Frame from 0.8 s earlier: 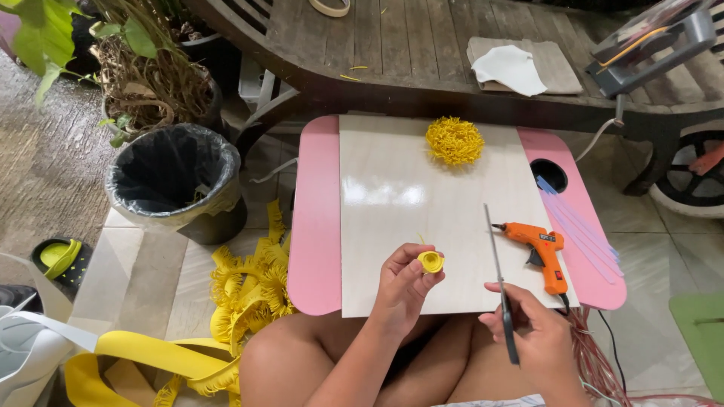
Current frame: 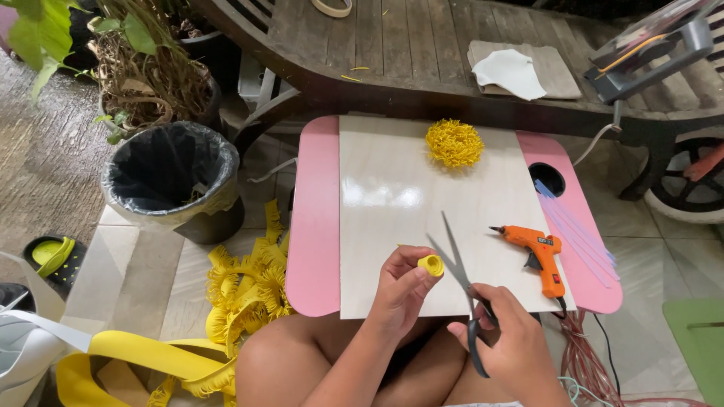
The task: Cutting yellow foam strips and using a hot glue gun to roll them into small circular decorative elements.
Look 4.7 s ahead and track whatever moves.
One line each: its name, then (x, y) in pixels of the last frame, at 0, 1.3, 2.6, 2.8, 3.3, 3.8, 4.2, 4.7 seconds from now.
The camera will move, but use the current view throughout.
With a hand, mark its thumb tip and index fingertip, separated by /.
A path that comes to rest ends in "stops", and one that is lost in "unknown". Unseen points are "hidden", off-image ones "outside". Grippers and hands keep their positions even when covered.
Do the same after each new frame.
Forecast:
black-handled scissors: (467, 289) (470, 293) (489, 285) (490, 282) (470, 289) (454, 259) (446, 253) (444, 251)
small yellow foam roll: (431, 266) (437, 275) (427, 254) (425, 258) (416, 249) (372, 222) (378, 223) (370, 224)
left hand: (424, 274)/(424, 257) (427, 272)/(427, 272) (421, 265)/(417, 243) (420, 272)/(415, 236) (410, 255)/(423, 233) (379, 236)/(368, 211) (381, 239)/(371, 212) (386, 237)/(367, 215)
right hand: (453, 329)/(471, 293) (466, 327)/(477, 294) (479, 311)/(472, 294) (492, 302)/(468, 294) (470, 314)/(467, 290) (455, 289)/(469, 267) (453, 289)/(463, 254) (425, 281)/(418, 258)

